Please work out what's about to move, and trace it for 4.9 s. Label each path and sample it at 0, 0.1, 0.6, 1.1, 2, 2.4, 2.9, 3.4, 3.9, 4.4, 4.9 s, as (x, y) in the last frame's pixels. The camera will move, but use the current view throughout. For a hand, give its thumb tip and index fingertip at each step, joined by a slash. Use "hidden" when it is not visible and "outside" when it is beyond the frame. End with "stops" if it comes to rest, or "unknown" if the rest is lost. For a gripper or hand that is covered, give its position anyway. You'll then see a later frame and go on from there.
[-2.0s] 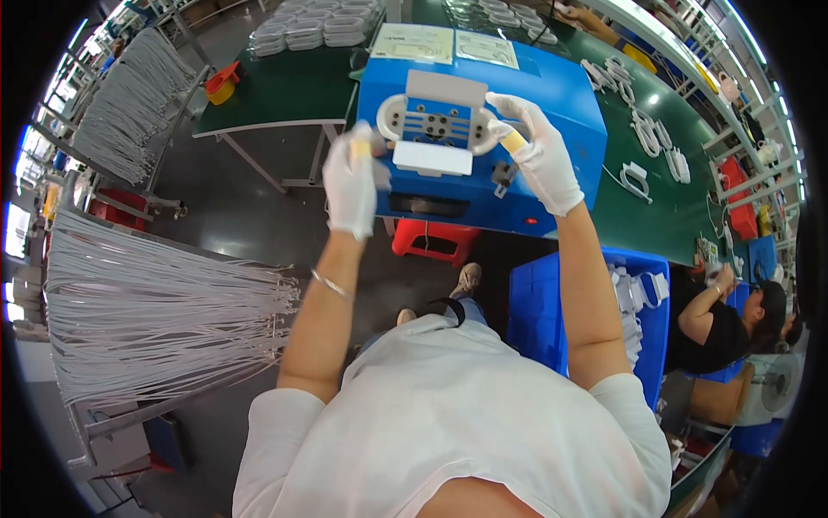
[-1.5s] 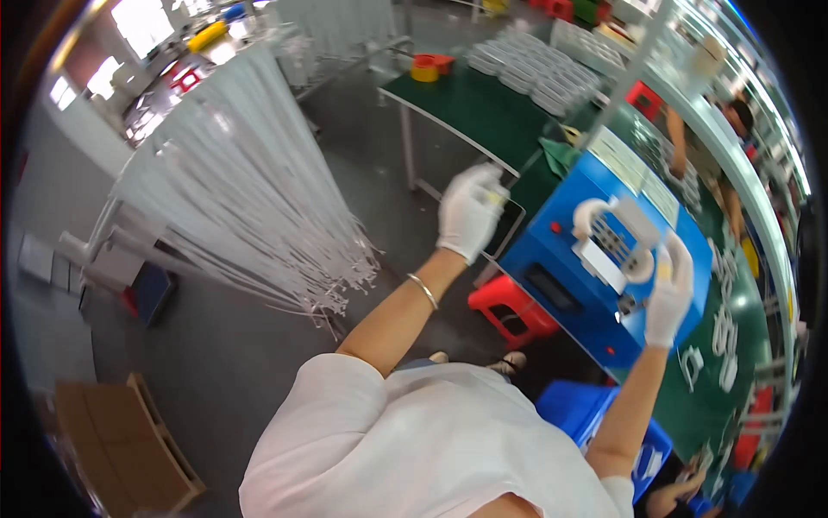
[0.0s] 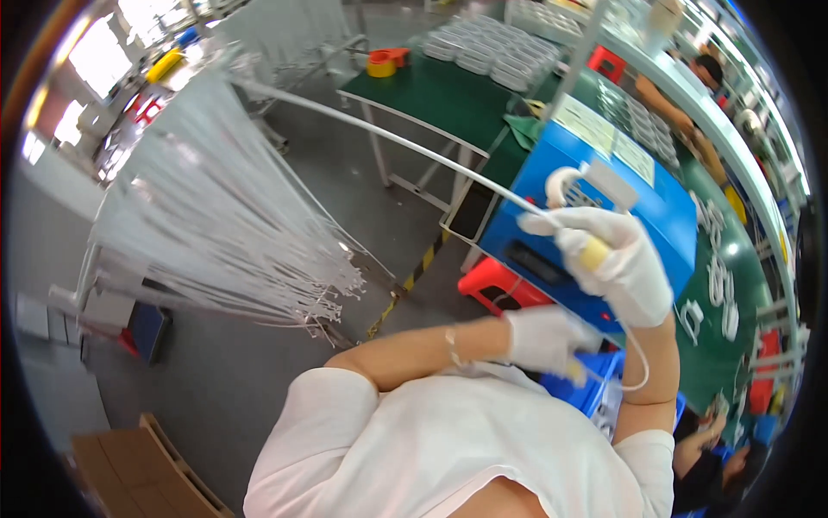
white cable: (517, 201) (593, 248) (596, 333) (624, 336) (666, 343) (657, 342) (659, 344) (645, 273) (607, 249) (588, 246) (601, 233)
left hand: (573, 367)/(572, 348) (575, 300)/(579, 272) (564, 305)/(557, 322) (538, 188)/(532, 192) (531, 197)/(525, 178) (450, 234)/(450, 214) (460, 255)/(465, 243) (534, 343)/(540, 338) (544, 377)/(545, 366) (538, 357)/(543, 344) (571, 242)/(569, 241)
right hand: (560, 235)/(534, 227) (635, 268)/(614, 269) (648, 346)/(664, 309) (631, 317)/(623, 318) (677, 285)/(672, 287) (668, 274)/(662, 276) (675, 292)/(667, 299) (663, 299)/(657, 308) (650, 296)/(642, 304) (654, 297)/(645, 299) (673, 255)/(672, 253)

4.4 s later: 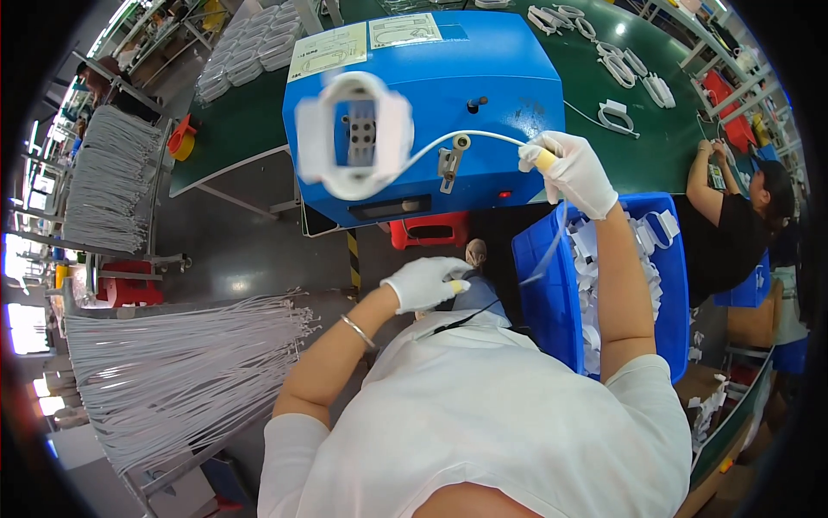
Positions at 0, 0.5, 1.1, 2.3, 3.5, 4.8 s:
white cable: (408, 162) (412, 139) (359, 133) (383, 120) (367, 127) (614, 127)
white cardboard sleeve: (354, 137) (354, 137) (355, 138) (375, 128) (384, 138) (614, 118)
left hand: (464, 287)/(465, 267) (350, 201)/(357, 195) (292, 120)/(305, 110) (331, 113)/(335, 98) (357, 181)/(362, 162) (403, 240)/(390, 187)
right hand: (527, 150)/(521, 158) (513, 89)/(511, 88) (396, 103)/(364, 85) (381, 99)/(361, 97) (387, 119)/(369, 101) (630, 185)/(626, 177)

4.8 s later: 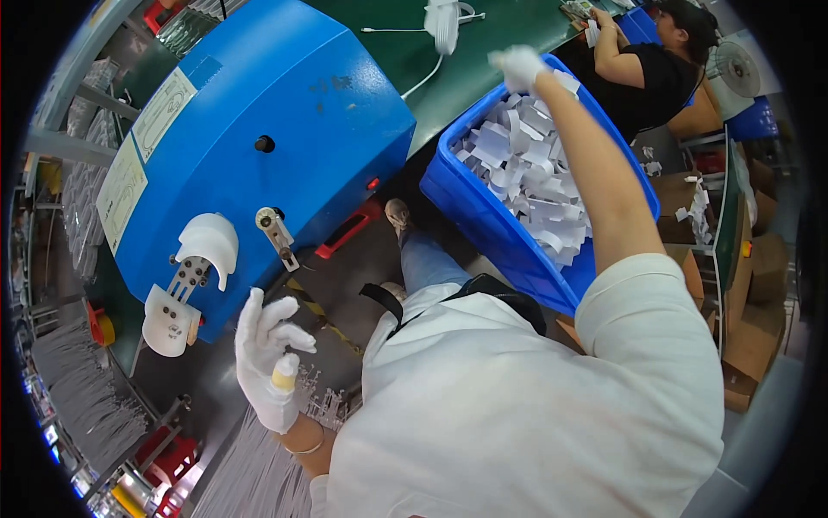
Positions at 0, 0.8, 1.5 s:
white cardboard sleeve: hidden (449, 149) (197, 293)
left hand: (294, 359)/(254, 290) (337, 308)/(337, 286) (171, 321)/(153, 309)
right hand: (502, 73)/(493, 67) (481, 141)/(465, 152) (253, 218)/(239, 200)

